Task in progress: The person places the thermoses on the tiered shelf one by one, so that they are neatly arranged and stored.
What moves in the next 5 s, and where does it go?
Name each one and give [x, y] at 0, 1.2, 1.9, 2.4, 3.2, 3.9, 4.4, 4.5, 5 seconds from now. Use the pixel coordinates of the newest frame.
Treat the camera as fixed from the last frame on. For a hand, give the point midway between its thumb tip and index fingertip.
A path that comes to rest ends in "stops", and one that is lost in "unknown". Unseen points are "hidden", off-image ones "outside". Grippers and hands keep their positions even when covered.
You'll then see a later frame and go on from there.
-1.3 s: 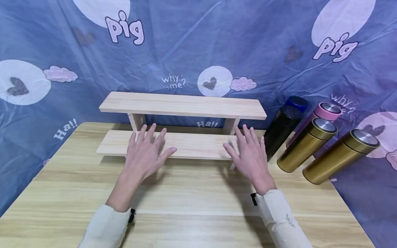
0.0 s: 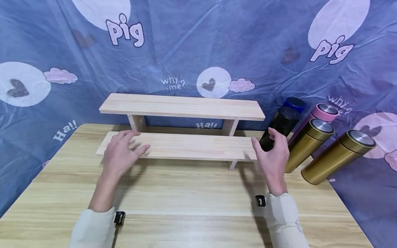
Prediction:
black thermos: [280, 127] [280, 127] [280, 127] [276, 131] [276, 130] [276, 129] [278, 125] [279, 123] [281, 115]
left hand: [146, 140] [116, 142] [108, 147] stops
right hand: [267, 134] [287, 130] [288, 128] [289, 127] [288, 126] [288, 125] [290, 118] [290, 116] [294, 108]

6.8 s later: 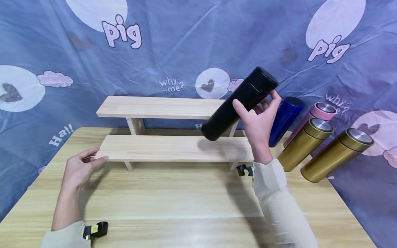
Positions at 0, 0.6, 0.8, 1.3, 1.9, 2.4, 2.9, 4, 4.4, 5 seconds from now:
black thermos: [239, 104] [226, 94] [222, 90] [210, 81] [195, 74] [182, 68] [170, 66] [158, 66] [155, 67] [154, 67]
right hand: [256, 93] [244, 83] [239, 78] [225, 67] [209, 61] [192, 53] [177, 50] [161, 47] [157, 48] [157, 49]

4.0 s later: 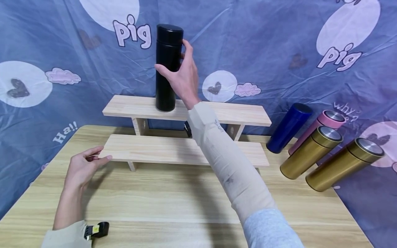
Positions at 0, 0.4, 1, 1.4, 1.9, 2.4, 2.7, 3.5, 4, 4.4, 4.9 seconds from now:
right hand: [172, 48] [167, 49] [168, 50] [179, 56] [209, 69] [229, 82] [240, 89] [269, 106] [294, 117] [308, 127] [334, 137]

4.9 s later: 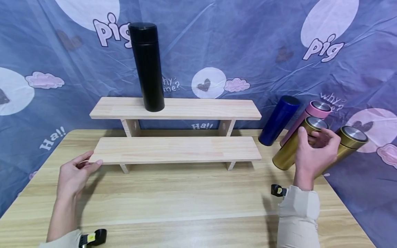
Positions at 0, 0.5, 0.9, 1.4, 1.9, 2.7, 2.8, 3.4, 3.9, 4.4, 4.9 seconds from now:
gold thermos: [296, 144] [296, 144] [296, 144] [297, 144] [298, 144] [299, 137] [299, 134] [298, 123] [281, 117] [269, 110] [257, 103]
right hand: [319, 128] [322, 134] [323, 134] [316, 133] [316, 133] [317, 126] [318, 123] [318, 110] [300, 100] [289, 94] [276, 85]

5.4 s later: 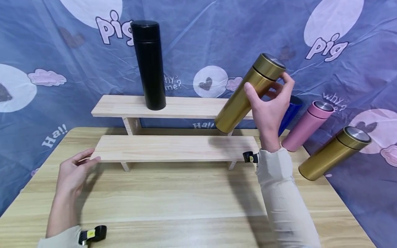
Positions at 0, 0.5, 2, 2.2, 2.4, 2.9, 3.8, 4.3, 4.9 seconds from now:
gold thermos: [249, 94] [238, 83] [204, 71] [203, 70] [201, 70] [198, 69] stops
right hand: [267, 74] [253, 63] [213, 50] [211, 50] [209, 48] [204, 47] [201, 46] [214, 53] [235, 68]

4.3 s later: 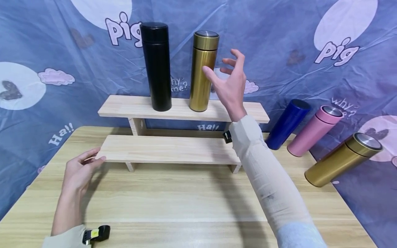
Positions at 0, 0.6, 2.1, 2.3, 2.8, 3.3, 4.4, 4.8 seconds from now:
right hand: [222, 56] [243, 71] [292, 107] [295, 110] [299, 113] stops

